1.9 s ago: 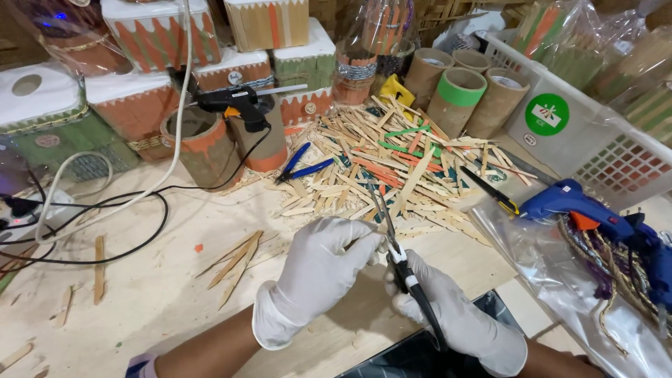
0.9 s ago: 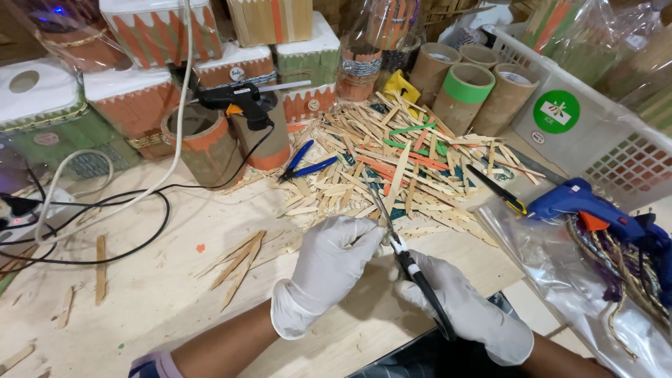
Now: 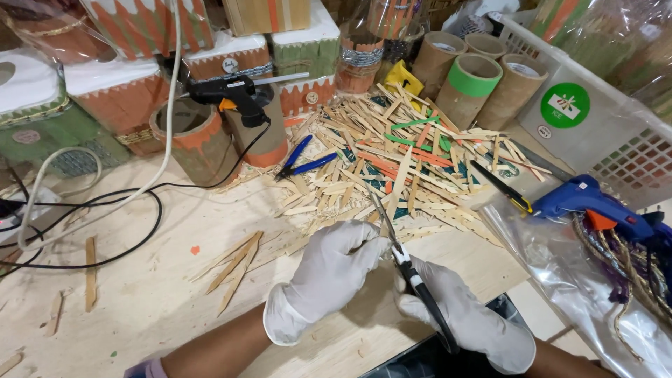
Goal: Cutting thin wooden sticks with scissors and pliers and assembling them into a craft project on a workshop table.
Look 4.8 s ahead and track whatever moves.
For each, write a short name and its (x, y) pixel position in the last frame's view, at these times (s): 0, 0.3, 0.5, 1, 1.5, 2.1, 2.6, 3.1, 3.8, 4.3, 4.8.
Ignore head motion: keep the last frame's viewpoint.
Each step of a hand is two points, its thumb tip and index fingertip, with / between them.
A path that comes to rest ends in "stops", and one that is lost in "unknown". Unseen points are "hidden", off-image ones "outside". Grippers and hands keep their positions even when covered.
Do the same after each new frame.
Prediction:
pointed wooden craft stick: (397, 191) (396, 191) (394, 192) (403, 196) (397, 196) (396, 200) (396, 200) (394, 201) (385, 188) (398, 204) (400, 210)
left hand: (382, 241)/(363, 267) (386, 243)/(366, 268) (385, 243)/(366, 270) (383, 242)/(360, 269) (381, 245)/(365, 269) (385, 249)/(367, 270) (387, 250)/(369, 271) (388, 256)/(372, 278) (376, 241)/(367, 265) (392, 253)/(386, 281) (389, 261)/(387, 283)
right hand: (394, 299)/(402, 295) (396, 303)/(403, 301) (394, 303)/(405, 305) (401, 303)/(405, 300) (402, 303)/(410, 302) (402, 305)/(408, 303) (404, 309)/(409, 303) (405, 313)/(413, 308) (393, 314)/(395, 302) (399, 318)/(398, 303) (396, 321)/(390, 303)

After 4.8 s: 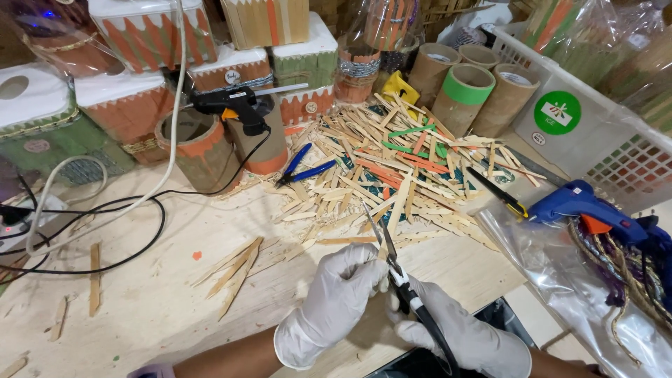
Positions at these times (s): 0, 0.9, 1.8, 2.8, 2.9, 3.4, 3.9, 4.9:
pointed wooden craft stick: (395, 214) (393, 216) (381, 195) (394, 224) (396, 219) (393, 223) (399, 220) (399, 222)
left hand: (385, 264)/(383, 286) (387, 264)/(384, 291) (368, 251)/(367, 272) (368, 238)/(373, 245) (374, 244)/(378, 250) (375, 247)/(358, 275) (383, 254)/(369, 280) (389, 254)/(383, 257)
right hand: (393, 323)/(387, 306) (398, 320)/(408, 319) (399, 310)/(387, 297) (393, 302)/(399, 296) (390, 304)/(395, 295) (403, 280)/(390, 267) (402, 271)/(389, 268) (394, 301)/(393, 300)

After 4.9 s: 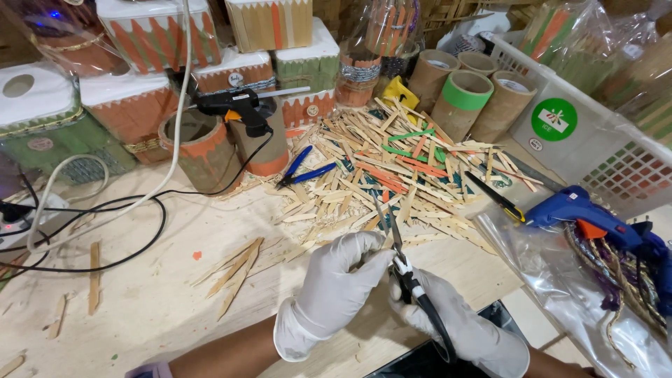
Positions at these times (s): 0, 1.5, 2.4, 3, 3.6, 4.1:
black and white scissors: (402, 266) (403, 271) (407, 267) (407, 272) (404, 265) (417, 250)
pointed wooden craft stick: (400, 223) (396, 229) (399, 234) (399, 237) (397, 229) (392, 238)
left hand: (390, 254)/(384, 258) (387, 258)/(372, 274) (388, 254)/(387, 259) (388, 255)/(362, 289) (387, 252)/(384, 267) (386, 248)/(364, 278)
right hand: (394, 302)/(392, 300) (399, 310)/(388, 294) (400, 311)/(400, 302) (406, 312)/(406, 306) (404, 307)/(406, 305) (413, 293)/(412, 289)

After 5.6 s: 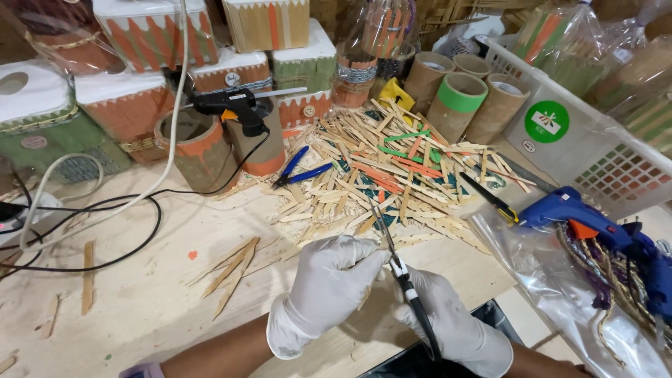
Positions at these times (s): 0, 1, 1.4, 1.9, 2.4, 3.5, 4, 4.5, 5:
black and white scissors: (399, 268) (403, 264) (403, 265) (403, 267) (402, 265) (435, 227) (417, 264) (438, 242) (349, 199)
pointed wooden craft stick: (377, 268) (379, 252) (379, 252) (378, 259) (378, 264) (391, 268) (392, 279) (393, 237) (309, 199)
left hand: (384, 253)/(384, 266) (382, 253)/(379, 270) (383, 252)/(376, 272) (385, 255)/(381, 277) (385, 256)/(380, 278) (362, 244)/(377, 254) (373, 268)/(380, 274) (380, 250)/(385, 193) (310, 231)/(309, 227)
right hand: (400, 309)/(401, 303) (394, 304)/(400, 301) (401, 297)/(407, 300) (401, 309)/(406, 297) (399, 310)/(392, 287) (420, 276)/(408, 260) (384, 294)/(396, 279) (396, 271)/(409, 263) (298, 235)/(315, 223)

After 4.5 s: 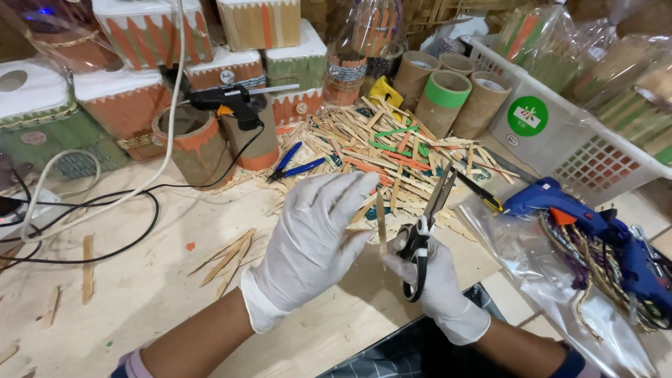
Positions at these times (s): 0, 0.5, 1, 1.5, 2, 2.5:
black and white scissors: (423, 228) (338, 188) (299, 213) (326, 217) (347, 219) (310, 219)
pointed wooden craft stick: (381, 225) (300, 188) (237, 173) (253, 196) (255, 191) (257, 192)
left hand: (367, 232)/(370, 176) (302, 219)/(301, 215) (239, 212)/(238, 186) (254, 222)/(257, 217) (252, 219)/(255, 220) (258, 226)/(258, 212)
right hand: (384, 256)/(396, 248) (290, 223)/(306, 211) (278, 248)/(284, 238) unknown

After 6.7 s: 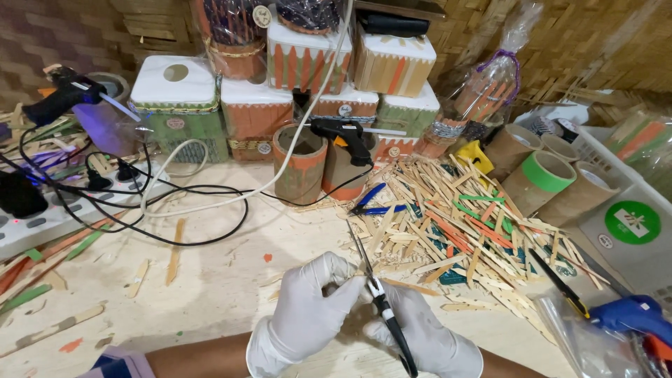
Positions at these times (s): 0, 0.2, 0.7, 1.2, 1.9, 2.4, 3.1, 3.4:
left hand: (359, 278)/(347, 292) (361, 280)/(353, 293) (358, 280)/(354, 284) (346, 272)/(354, 283) (359, 276)/(362, 276) (361, 275)/(362, 282) (361, 277)/(362, 287) (361, 279)/(358, 291)
right hand: outside/(353, 357) (372, 327)/(343, 307) (372, 326)/(371, 315) (370, 307)/(369, 308) (368, 315)/(375, 313) (374, 315)/(379, 310) stops

